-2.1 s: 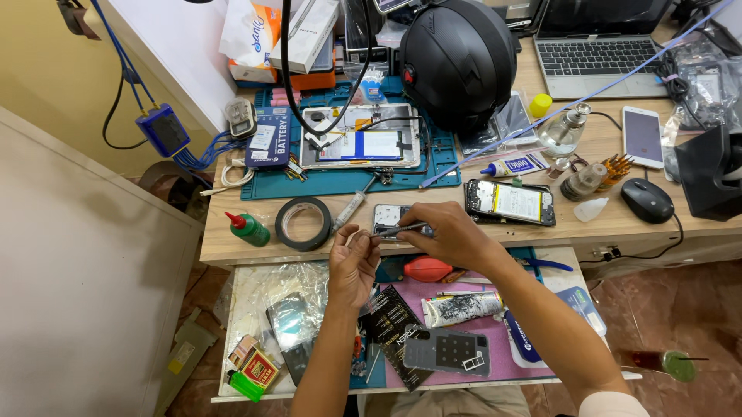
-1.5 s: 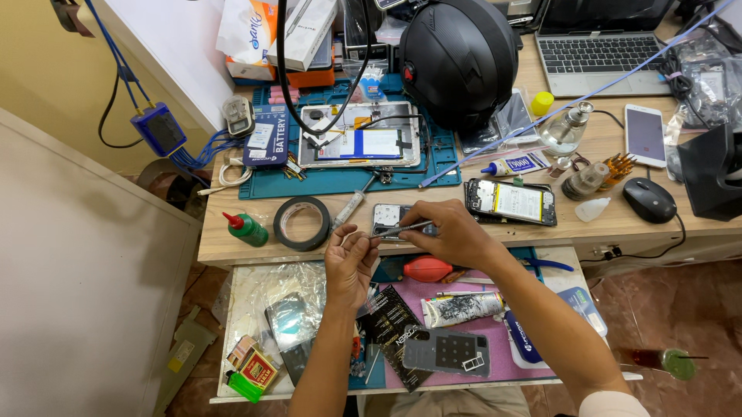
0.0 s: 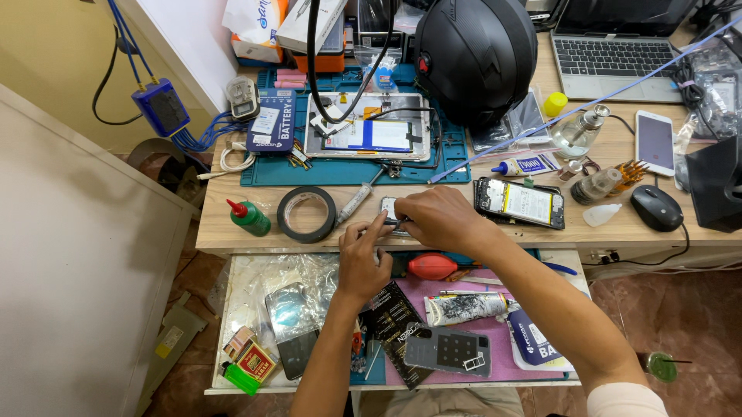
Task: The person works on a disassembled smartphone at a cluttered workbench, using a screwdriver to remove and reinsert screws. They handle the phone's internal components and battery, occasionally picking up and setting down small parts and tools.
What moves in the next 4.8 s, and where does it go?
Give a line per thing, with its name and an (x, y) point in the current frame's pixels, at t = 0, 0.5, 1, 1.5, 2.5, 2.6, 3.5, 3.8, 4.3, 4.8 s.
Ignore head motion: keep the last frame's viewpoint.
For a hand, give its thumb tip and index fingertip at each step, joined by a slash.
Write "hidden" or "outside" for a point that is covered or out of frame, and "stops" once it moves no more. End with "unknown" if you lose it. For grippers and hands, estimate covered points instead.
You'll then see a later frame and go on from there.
slim metal precision screwdriver: (400, 221) (397, 223) hidden hidden hidden hidden (415, 218) stops
left hand: (381, 254)/(385, 211) (383, 255)/(388, 214) (384, 246)/(392, 230) (461, 362)/(464, 357) (378, 240)/(374, 236) (361, 232)/(364, 230) (374, 229)/(360, 214) stops
right hand: (406, 225)/(403, 219) (406, 228)/(401, 221) (396, 223)/(391, 210) (409, 215)/(399, 214) (394, 232)/(383, 202) (395, 226)/(396, 208) (414, 221)/(409, 214) stops

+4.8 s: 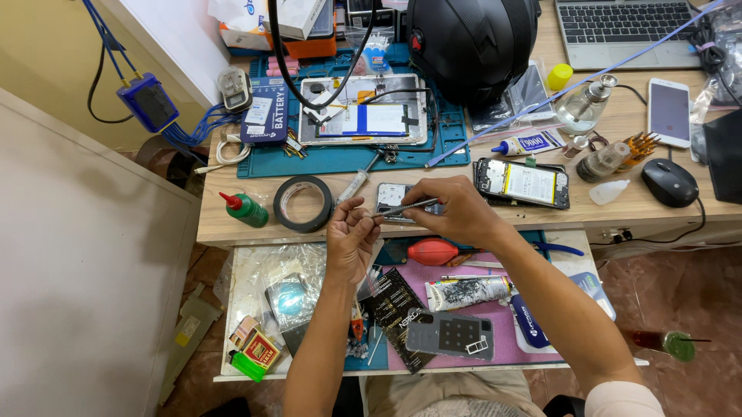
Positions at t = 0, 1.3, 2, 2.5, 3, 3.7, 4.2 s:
slim metal precision screwdriver: (407, 207) (393, 208) (381, 210) hidden hidden hidden hidden
left hand: (371, 219)/(360, 200) (368, 234)/(373, 190) (366, 239)/(369, 192) (365, 239)/(369, 195) (366, 240)/(370, 197) (417, 311)/(432, 298) (476, 355)/(472, 350)
right hand: (407, 210)/(402, 203) (399, 206)/(395, 204) (390, 210)/(386, 207) (386, 208)/(387, 200) (382, 213)/(390, 207) (369, 209)/(394, 199) (389, 204)/(388, 194)

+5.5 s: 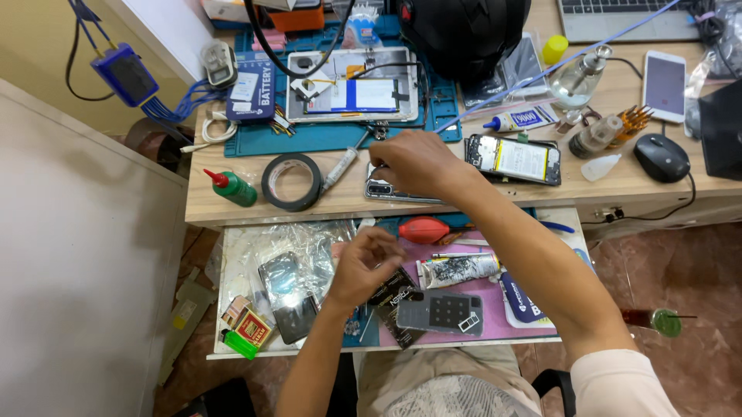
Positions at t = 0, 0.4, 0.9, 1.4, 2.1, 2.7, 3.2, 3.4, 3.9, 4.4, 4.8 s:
slim metal precision screwdriver: hidden (423, 168) (415, 173) (415, 174) (412, 177) (401, 180) (399, 185) (399, 185) hidden hidden hidden
left hand: (402, 261)/(392, 238) (369, 187)/(358, 177) (369, 184)/(358, 174) (375, 186)/(364, 177) (386, 192)/(389, 178) (380, 194)/(390, 175) (380, 198)/(392, 176) (380, 198)/(393, 178) (371, 194)/(377, 178) (366, 190)/(369, 191) (380, 200)/(382, 199)
right hand: (379, 176)/(381, 168) (420, 173)/(418, 165) (410, 177)/(409, 166) (414, 179)/(409, 171) (415, 179)/(410, 173) (410, 181)/(405, 176) (410, 187)/(405, 184) (410, 188)/(405, 184) (399, 188)/(391, 182) (396, 189)/(384, 176) (400, 185)/(388, 183)

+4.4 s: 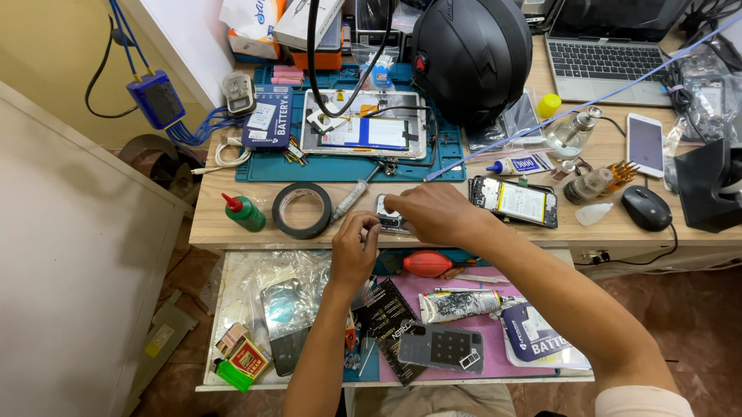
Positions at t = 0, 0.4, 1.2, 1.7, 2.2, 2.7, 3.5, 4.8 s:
slim metal precision screwdriver: hidden hidden hidden hidden hidden (399, 231) hidden (411, 215)
left hand: (377, 224)/(379, 225) (390, 234)/(391, 234) (390, 236)/(390, 235) (392, 233)/(391, 234) (386, 240)/(386, 245) (390, 238)/(391, 236) (391, 235)/(390, 234) (394, 230)/(390, 229)
right hand: (407, 225)/(396, 211) (411, 221)/(399, 218) (404, 219)/(408, 211) (411, 222)/(410, 224) (394, 225)/(399, 235) (397, 250)/(400, 244) (411, 224)/(404, 220) (422, 217)/(427, 213)

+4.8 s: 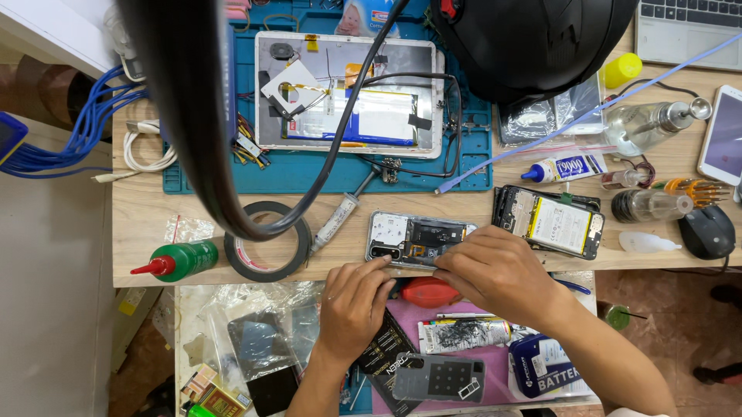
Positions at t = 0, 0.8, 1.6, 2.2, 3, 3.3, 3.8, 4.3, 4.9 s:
slim metal precision screwdriver: (420, 266) (421, 272) (421, 272) (419, 272) (421, 286) (479, 314) (526, 377) (510, 387) (506, 403)
left hand: (394, 279)/(389, 275) (393, 281)/(390, 275) (393, 281)/(388, 278) (356, 258)/(352, 255) (379, 285)/(379, 276) (368, 285)/(369, 280) (333, 298)/(333, 296) (352, 264)/(350, 257) (348, 280)/(349, 279)
right hand: (434, 272)/(442, 266) (436, 279)/(444, 270) (435, 280)/(443, 271) (424, 280)/(434, 272) (436, 299)/(442, 288) (485, 320)/(490, 320) (518, 385)/(529, 379) (500, 392)/(506, 381) (501, 412)/(507, 401)

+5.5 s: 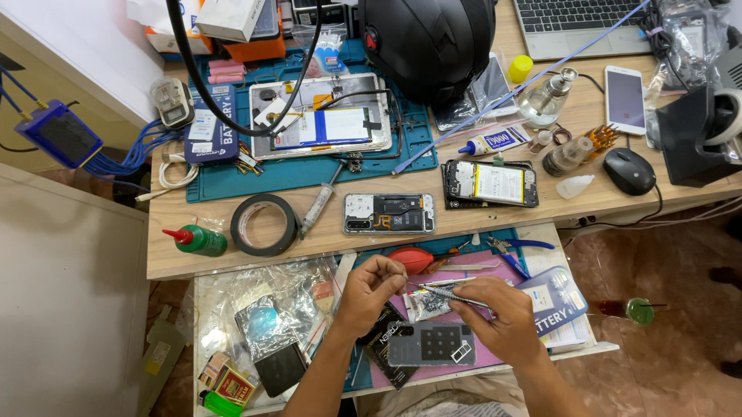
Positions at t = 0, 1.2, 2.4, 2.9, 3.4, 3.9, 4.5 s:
slim metal precision screwdriver: (454, 297) (454, 290) (406, 244) (379, 223) (374, 224) stops
left hand: (402, 278)/(399, 276) (406, 276)/(398, 268) (376, 249)/(363, 223) (348, 253)/(362, 207) stops
right hand: (450, 304)/(455, 295) (451, 298)/(455, 288) (412, 245)/(408, 243) (388, 227)/(385, 224) stops

